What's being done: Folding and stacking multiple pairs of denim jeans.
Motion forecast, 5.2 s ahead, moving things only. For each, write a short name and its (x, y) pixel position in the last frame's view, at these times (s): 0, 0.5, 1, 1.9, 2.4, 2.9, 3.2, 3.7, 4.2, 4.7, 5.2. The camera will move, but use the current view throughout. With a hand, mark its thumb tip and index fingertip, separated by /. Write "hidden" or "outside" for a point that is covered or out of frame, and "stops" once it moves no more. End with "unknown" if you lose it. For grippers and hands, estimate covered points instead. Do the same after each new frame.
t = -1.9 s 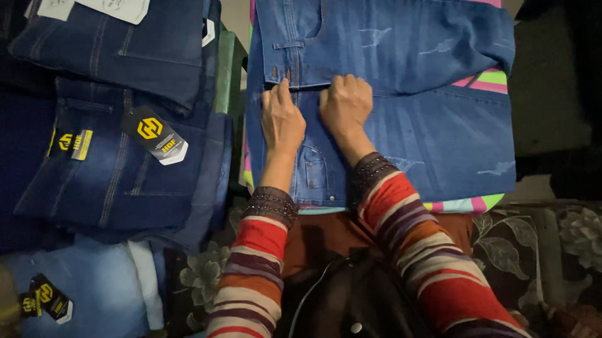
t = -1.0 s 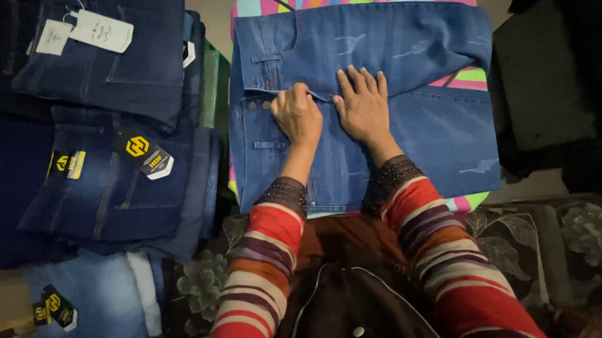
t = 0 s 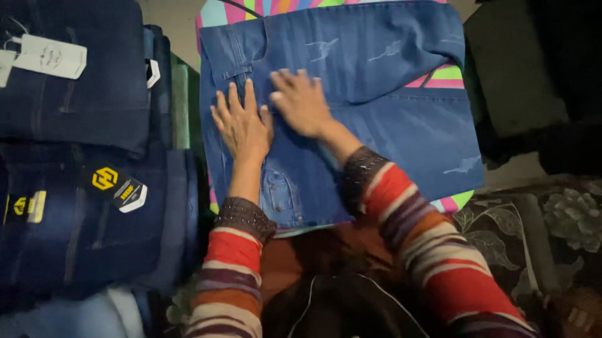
left hand: (263, 109)/(248, 83) (260, 105)/(245, 77) (271, 123)/(256, 101) (260, 181)/(239, 160) (264, 116)/(243, 89) (241, 110)/(229, 86) (244, 106)/(227, 87) (250, 117)/(233, 97) (254, 139)/(235, 114) (257, 143)/(237, 118) (288, 132)/(265, 102)
right hand: (275, 95)/(275, 75) (335, 40)/(339, 8) (285, 159)/(283, 128) (298, 207)/(292, 173) (315, 118)/(320, 86) (242, 106)/(240, 73) (347, 52)/(357, 25) (379, 120)/(392, 90) (356, 92)/(355, 82) (354, 109)/(359, 87) (335, 125)/(351, 87)

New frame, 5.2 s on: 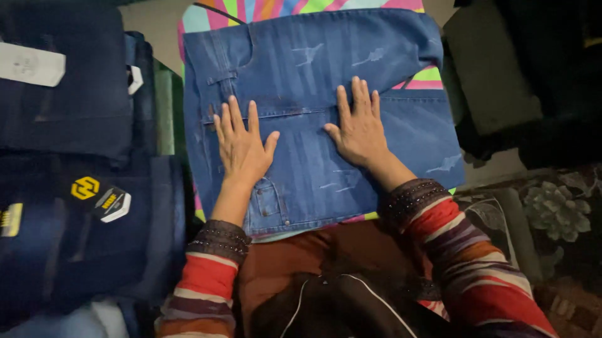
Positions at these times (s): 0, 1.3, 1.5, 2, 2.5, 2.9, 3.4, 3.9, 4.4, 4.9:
medium-blue distressed jeans: (320, 117) (335, 123) (333, 116) (327, 122) (337, 147) stops
left hand: (277, 133)/(253, 103) (240, 51)/(228, 16) (237, 42)/(226, 25) (178, 133)/(196, 121) (217, 223)/(224, 207) (218, 225)/(224, 214) (212, 230)/(221, 221) (263, 178)/(239, 151) (264, 180)/(241, 153) (256, 195)/(238, 168)
right hand: (324, 125)/(338, 87) (421, 25)/(414, 4) (430, 23)/(431, 8) (470, 98)/(470, 77) (460, 169)/(450, 154) (463, 154)/(458, 144) (383, 147)/(383, 122) (347, 74)/(356, 59) (308, 122)/(318, 86) (309, 128)/(305, 98)

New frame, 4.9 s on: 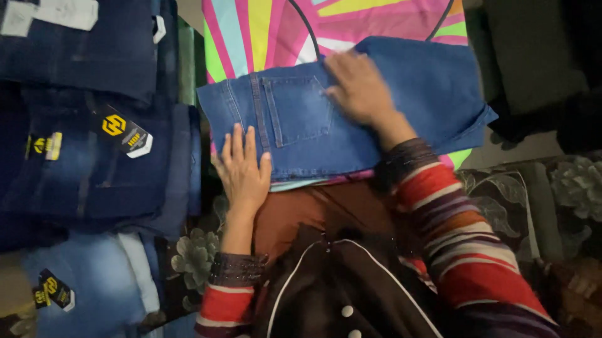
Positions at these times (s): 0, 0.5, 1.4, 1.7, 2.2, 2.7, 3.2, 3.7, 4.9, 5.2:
medium-blue distressed jeans: (353, 113) (353, 113) (353, 113) (351, 89) (273, 76) (279, 85) (279, 89) stops
left hand: (268, 155)/(252, 128) (302, 179)/(288, 141) (294, 154)/(309, 134) (304, 87)/(308, 97) (139, 85)/(149, 79) (289, 130)/(288, 106) (307, 130)/(302, 102) (315, 139)/(304, 104) (306, 132)/(295, 102) (298, 132)/(285, 103)
right hand: (324, 93)/(322, 61) (343, 149)/(343, 114) (338, 174)/(331, 133) (423, 132)/(423, 104) (421, 103)/(418, 91) (426, 101)/(410, 82) (481, 55)/(480, 50) (465, 130)/(471, 122) (363, 84)/(365, 62) (293, 80)/(284, 51)

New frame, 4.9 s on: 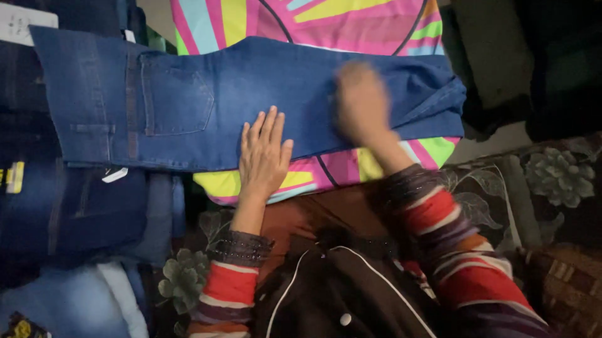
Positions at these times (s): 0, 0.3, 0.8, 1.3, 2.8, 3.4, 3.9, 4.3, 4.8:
medium-blue distressed jeans: (259, 103) (259, 103) (259, 103) (259, 103) (250, 123) (260, 121) (274, 118) (262, 122) (264, 120)
left hand: (291, 143)/(279, 114) (284, 143)/(269, 115) (285, 144)/(271, 115) (327, 153)/(328, 131) (211, 167)/(221, 142) (261, 133)/(257, 109) (248, 131)/(235, 103) stops
right hand: (344, 93)/(344, 72) (275, 92)/(264, 64) (366, 98)/(380, 66) (402, 146)/(397, 122) (361, 129)/(354, 124) (350, 96)/(371, 72) (456, 84)/(472, 77) (449, 106)/(484, 97) (349, 132)/(359, 103)

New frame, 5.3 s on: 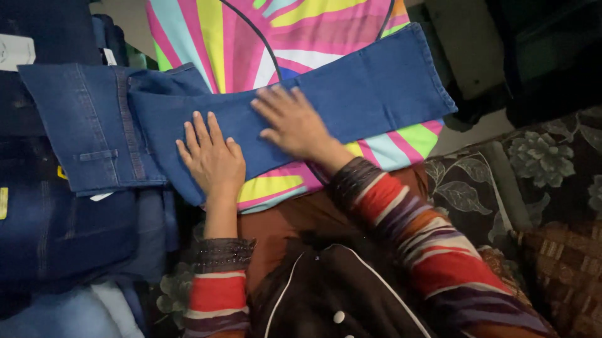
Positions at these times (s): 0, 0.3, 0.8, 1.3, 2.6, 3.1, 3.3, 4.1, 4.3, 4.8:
medium-blue distressed jeans: (240, 130) (240, 130) (240, 130) (240, 130) (243, 128) (238, 134) (217, 135) (208, 135) stops
left hand: (230, 141)/(210, 114) (230, 140)/(210, 114) (255, 129)/(239, 103) (245, 129)/(230, 104) (245, 130)/(228, 103) (242, 131)/(225, 105) (242, 132)/(227, 107) (237, 128)/(220, 103) (238, 129)/(221, 104) (242, 135)/(227, 110)
right hand: (261, 133)/(256, 99) (346, 71)/(358, 41) (294, 151)/(286, 121) (324, 122)/(327, 89) (422, 73)/(435, 72) (403, 83)/(404, 62) (337, 123)/(335, 98) (321, 85)/(325, 51) (321, 116)/(319, 82) (334, 103)/(335, 70)

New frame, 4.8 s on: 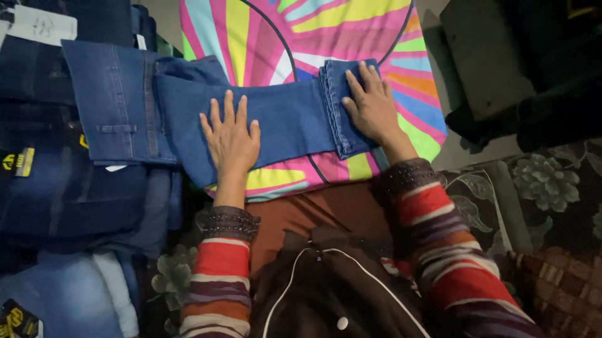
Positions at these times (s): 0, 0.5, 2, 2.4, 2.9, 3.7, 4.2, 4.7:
medium-blue distressed jeans: (230, 120) (235, 119) (246, 111) (246, 111) (241, 110) (231, 113) (213, 111) (214, 109)
right hand: (346, 103)/(350, 72) (376, 100)/(393, 82) (331, 106)/(333, 76) (374, 90)/(386, 63) (417, 81)/(432, 74) (385, 88)/(393, 61) (298, 131)/(291, 105) (322, 113)/(314, 96)

